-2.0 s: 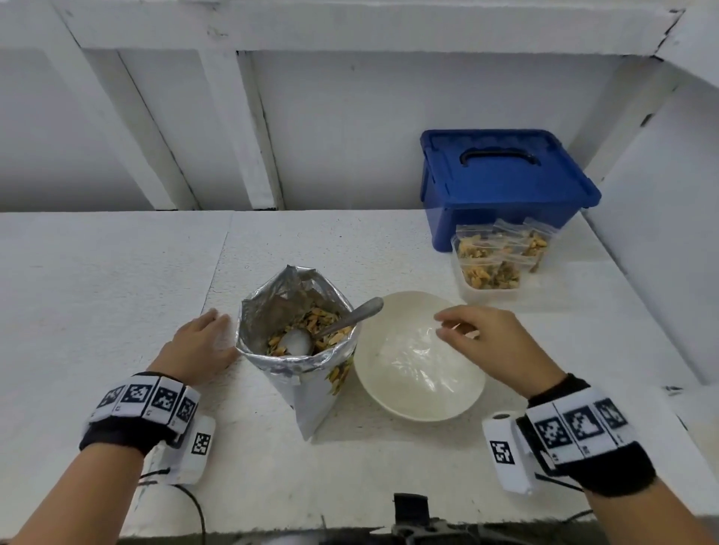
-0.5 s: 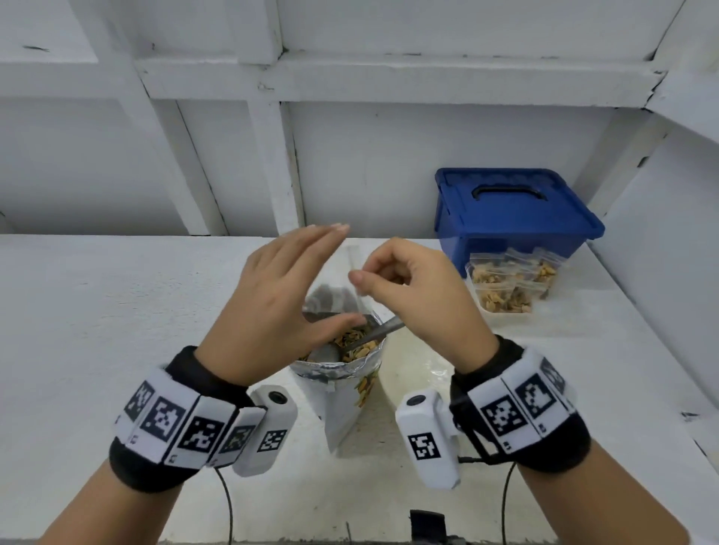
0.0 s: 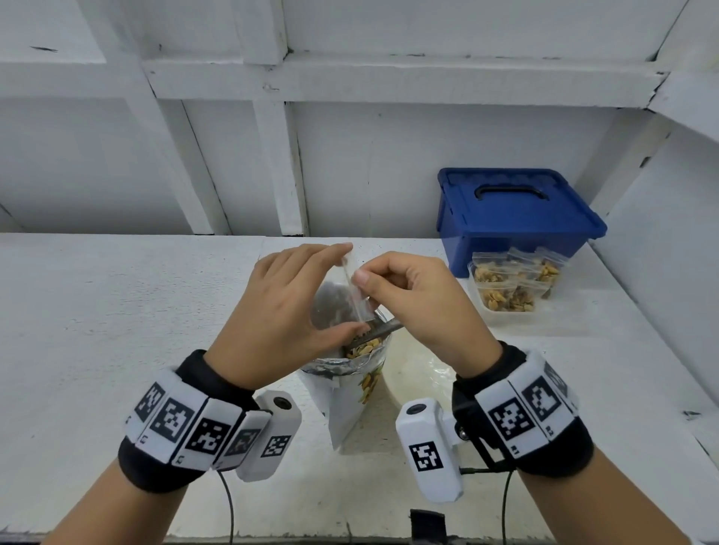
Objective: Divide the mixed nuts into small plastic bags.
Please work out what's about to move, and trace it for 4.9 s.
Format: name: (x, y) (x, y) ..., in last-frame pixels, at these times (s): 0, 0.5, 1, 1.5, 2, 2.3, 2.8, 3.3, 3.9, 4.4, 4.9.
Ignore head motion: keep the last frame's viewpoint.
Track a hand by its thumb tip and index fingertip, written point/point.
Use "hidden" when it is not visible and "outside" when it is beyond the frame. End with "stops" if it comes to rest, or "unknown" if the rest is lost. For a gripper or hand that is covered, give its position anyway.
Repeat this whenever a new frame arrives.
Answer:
metal spoon: (365, 337) (365, 337) (365, 337) (365, 337) (371, 336) (362, 320) (359, 327) (380, 314) (400, 285) (372, 270) (400, 254)
small clear zip bag: (340, 292) (337, 292) (337, 296) (338, 299) (270, 302) (285, 316) (292, 317) (279, 310) (305, 312) (317, 312) (279, 301)
left hand: (368, 323)/(351, 250) (368, 329)/(353, 247) (368, 329)/(354, 252) (368, 324)/(355, 266) (299, 313)/(292, 278) (313, 327)/(309, 295) (319, 327)/(316, 298) (306, 324)/(305, 284) (332, 339)/(329, 284) (346, 333)/(341, 280) (311, 307)/(302, 274)
right hand: (357, 273)/(349, 282) (359, 274)/(346, 284) (353, 288)/(363, 286) (363, 294)/(325, 287) (373, 327)/(384, 303) (377, 289)/(368, 299) (365, 296)/(361, 314) (424, 272)/(406, 289) (455, 245)/(437, 262) (402, 216)/(388, 240) (447, 200)/(427, 220)

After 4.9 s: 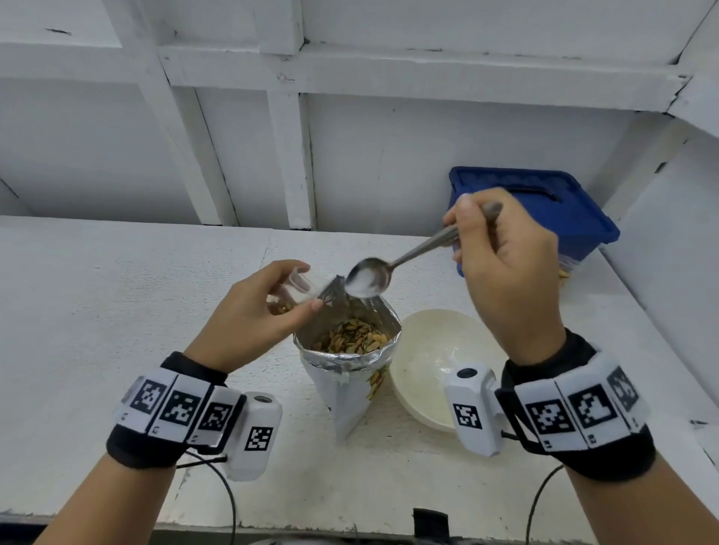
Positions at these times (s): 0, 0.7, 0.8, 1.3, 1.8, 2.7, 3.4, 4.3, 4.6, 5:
metal spoon: (418, 249) (378, 308) (376, 314) (409, 295) (396, 270) (368, 307) (393, 316) (405, 271) (386, 255) (433, 249)
small clear zip bag: (290, 293) (294, 306) (295, 305) (289, 307) (316, 308) (297, 303) (298, 302) (322, 304) (316, 302) (288, 297)
left hand: (322, 300)/(313, 267) (328, 312)/(322, 282) (328, 313)/(322, 283) (312, 324)/(313, 279) (343, 329)/(339, 274) (325, 306)/(319, 283) (324, 309)/(320, 283) (354, 326)/(342, 271) (347, 317)/(339, 276) (318, 296)/(312, 269)
right hand: (470, 196)/(447, 216) (381, 278)/(373, 299) (401, 270)/(388, 290) (467, 246)/(448, 267) (453, 215)/(433, 240) (374, 305)/(371, 311) (433, 268)/(417, 291) (464, 216)/(442, 242) (425, 187)/(409, 215) (495, 190)/(474, 211)

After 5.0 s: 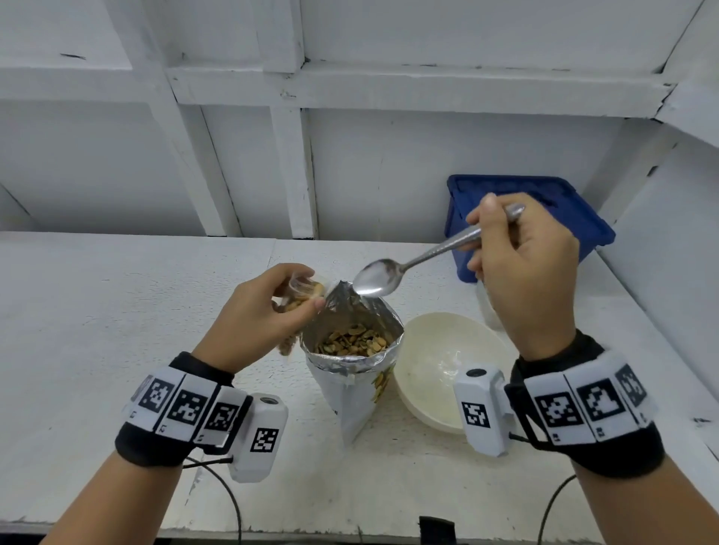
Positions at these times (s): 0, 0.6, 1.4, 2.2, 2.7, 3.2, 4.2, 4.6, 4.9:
metal spoon: (433, 252) (411, 293) (389, 335) stops
small clear zip bag: (295, 301) (317, 269) (353, 289) (598, 276) (557, 281) (553, 273) (553, 273) hidden hidden
small clear zip bag: hidden hidden hidden hidden hidden hidden hidden (446, 242) (360, 270)
left hand: (323, 301)/(317, 275) (334, 247)/(306, 237) (347, 250)/(347, 252) (280, 357)/(275, 339) (279, 363)/(274, 338) (276, 363)/(268, 344) (279, 358)/(271, 332) (305, 263)/(298, 234) (393, 303)/(367, 215)
right hand: (489, 195)/(470, 215) (349, 286)/(365, 267) (367, 249)/(361, 252) (627, 265)/(621, 264) (571, 284)/(567, 273) (506, 304)/(500, 282) (466, 339)/(469, 353) (468, 251)/(481, 280) (369, 263)/(369, 284)

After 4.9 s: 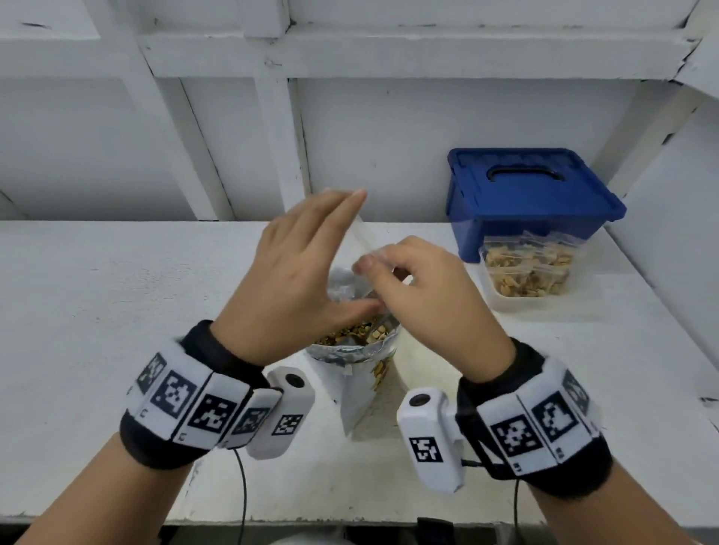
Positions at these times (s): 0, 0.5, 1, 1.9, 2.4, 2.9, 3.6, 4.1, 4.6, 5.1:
metal spoon: (387, 323) (387, 323) (386, 320) (383, 316) (363, 303) (386, 306) (418, 274) (382, 260) (407, 252) (370, 316)
small clear zip bag: (354, 256) (345, 275) (353, 284) (289, 288) (294, 298) (292, 300) (308, 306) (326, 298) (287, 287) (301, 296)
left hand: (389, 292)/(360, 196) (373, 298)/(361, 215) (393, 317)/(365, 248) (323, 306)/(302, 257) (324, 308)/(318, 280) (325, 314)/(317, 280) (337, 330)/(330, 279) (354, 321)/(340, 270) (317, 289)/(302, 258) (332, 303)/(320, 276)
right hand: (363, 249)/(364, 271) (363, 240)/(341, 258) (379, 271)/(358, 270) (393, 281)/(389, 290) (356, 298)/(352, 303) (417, 265)/(403, 285) (477, 233)/(456, 249) (417, 210)/(401, 230) (449, 209)/(432, 214) (374, 297)/(370, 310)

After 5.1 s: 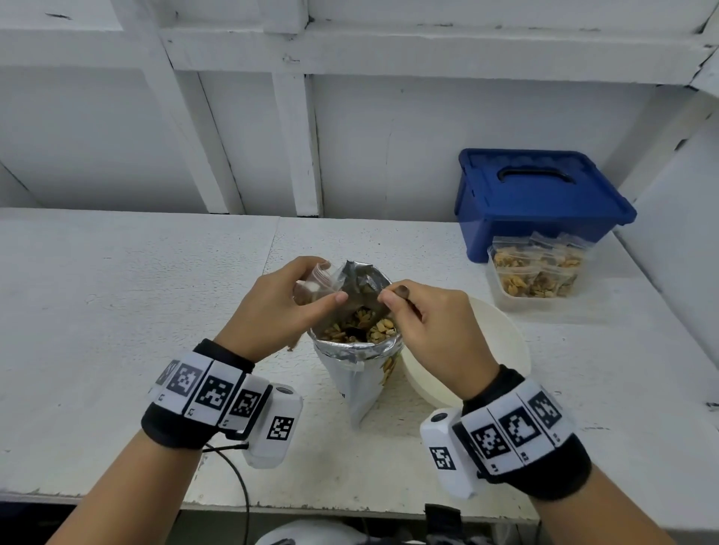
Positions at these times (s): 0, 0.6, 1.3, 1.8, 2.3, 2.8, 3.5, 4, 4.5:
metal spoon: (382, 309) (406, 301) (428, 265) (408, 258) (401, 243) (440, 209) (373, 297) (396, 303) (436, 270)
small clear zip bag: (315, 288) (312, 290) (331, 294) (345, 296) (342, 292) (313, 287) stops
left hand: (345, 295)/(334, 268) (342, 302)/(334, 264) (361, 317)/(349, 268) (381, 315)/(366, 259) (367, 318)/(351, 255) (352, 290)/(338, 258) (351, 293)/(335, 261) (345, 293)/(340, 258) (345, 304)/(333, 248)
right hand: (387, 290)/(382, 303) (446, 262)/(428, 278) (488, 223)/(466, 240) (450, 207)/(430, 224) (435, 179)/(418, 201) (509, 156)/(479, 170) (373, 292)/(370, 302) (426, 261)/(409, 279) (494, 231)/(473, 248)

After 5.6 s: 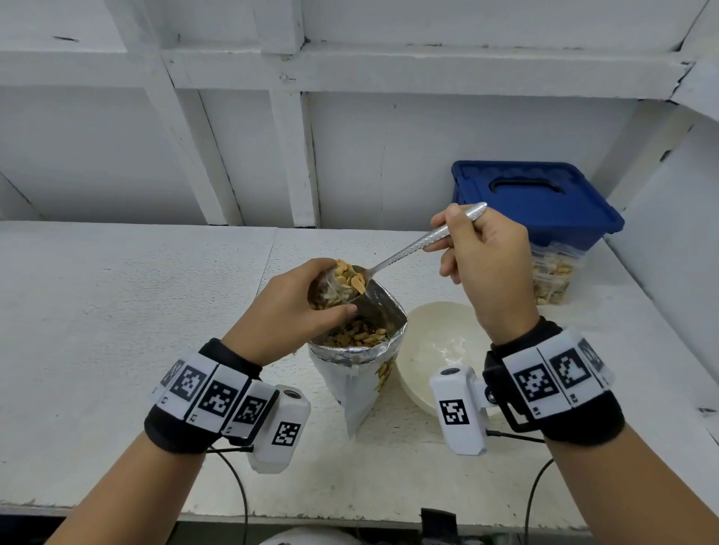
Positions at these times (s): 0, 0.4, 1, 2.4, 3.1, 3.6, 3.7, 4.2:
metal spoon: (404, 252) (406, 240) (394, 211) (383, 331) stops
small clear zip bag: (331, 290) (334, 286) (302, 292) (352, 286) (546, 243) (572, 270) (564, 277) (556, 292)
left hand: (357, 304)/(343, 258) (359, 303)/(344, 258) (334, 283)/(324, 258) (344, 241)/(353, 240) (285, 323)/(280, 307) (288, 349)/(278, 326) stops
right hand: (455, 203)/(433, 221) (456, 188)/(435, 207) (439, 175)/(419, 169) (369, 241)/(363, 237) (589, 216)/(574, 218) (604, 256)/(595, 258) (590, 266)/(580, 266) (587, 281)/(582, 281)

